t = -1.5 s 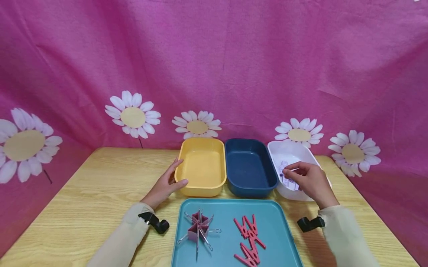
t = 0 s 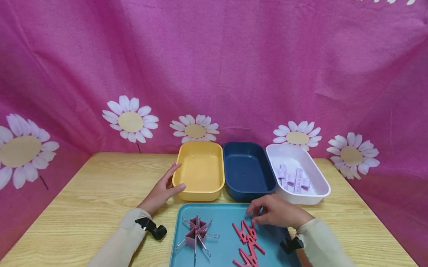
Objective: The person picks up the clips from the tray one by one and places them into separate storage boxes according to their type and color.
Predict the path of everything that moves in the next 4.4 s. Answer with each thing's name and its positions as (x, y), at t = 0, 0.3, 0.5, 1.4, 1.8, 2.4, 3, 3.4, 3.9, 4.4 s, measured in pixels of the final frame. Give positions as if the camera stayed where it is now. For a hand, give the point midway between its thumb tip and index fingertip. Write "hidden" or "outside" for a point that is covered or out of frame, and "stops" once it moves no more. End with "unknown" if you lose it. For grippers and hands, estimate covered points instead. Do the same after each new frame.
red clothespin: (251, 229) (251, 229) (251, 229) (247, 225) (245, 223) (244, 220) (244, 215) (244, 210) (245, 203) (251, 192)
right hand: (250, 214) (251, 216) (251, 217) (252, 218) (252, 217) (251, 217) (252, 215) (251, 210) (252, 205) (257, 195)

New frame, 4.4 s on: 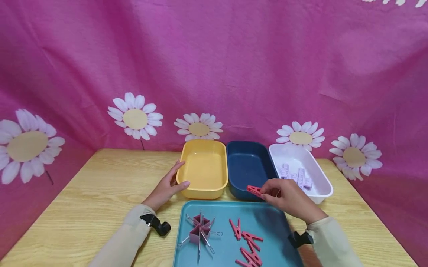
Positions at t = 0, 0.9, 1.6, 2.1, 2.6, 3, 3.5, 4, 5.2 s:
red clothespin: (254, 191) (258, 176) (255, 173) (253, 176) (253, 178) (253, 178) (252, 178) (255, 179) (255, 179)
right hand: (261, 194) (263, 181) (259, 175) (259, 177) (257, 179) (257, 180) (255, 179) (257, 177) (255, 194)

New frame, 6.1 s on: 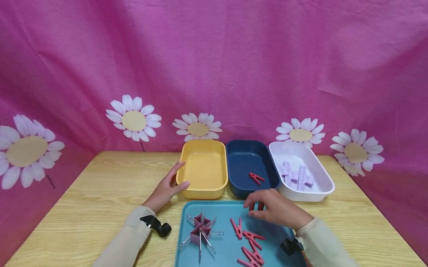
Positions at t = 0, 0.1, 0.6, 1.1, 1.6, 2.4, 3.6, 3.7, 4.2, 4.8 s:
red clothespin: (237, 228) (237, 228) (237, 228) (237, 228) (238, 228) (232, 222) (234, 212) (236, 210) (247, 197) (254, 176)
right hand: (247, 209) (246, 210) (242, 218) (239, 219) (239, 219) (243, 220) (245, 211) (247, 210) (257, 200) (263, 179)

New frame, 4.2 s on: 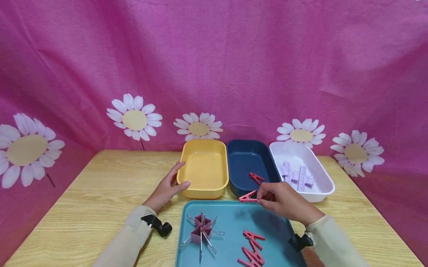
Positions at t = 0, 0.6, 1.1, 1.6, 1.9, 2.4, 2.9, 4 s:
red clothespin: (247, 197) (254, 176) (256, 166) (258, 166) (257, 167) (257, 169) stops
right hand: (258, 200) (263, 179) (266, 168) (266, 166) (264, 167) (263, 167) (262, 168) (264, 164)

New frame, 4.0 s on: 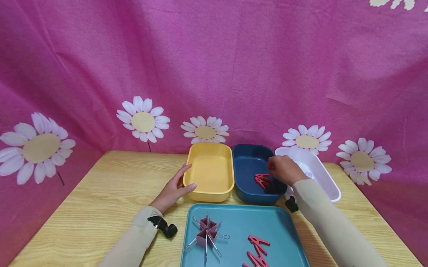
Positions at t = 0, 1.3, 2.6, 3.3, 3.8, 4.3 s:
right hand: (270, 169) (268, 195) (260, 224) (258, 231) (256, 233) (252, 234)

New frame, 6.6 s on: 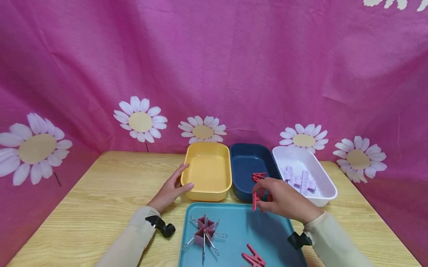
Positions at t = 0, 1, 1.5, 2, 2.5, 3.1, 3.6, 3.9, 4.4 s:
red clothespin: (255, 200) (247, 176) (245, 177) (244, 180) stops
right hand: (254, 197) (248, 174) (246, 174) (246, 179) (247, 180) (247, 180) (244, 177) (246, 178) (253, 171)

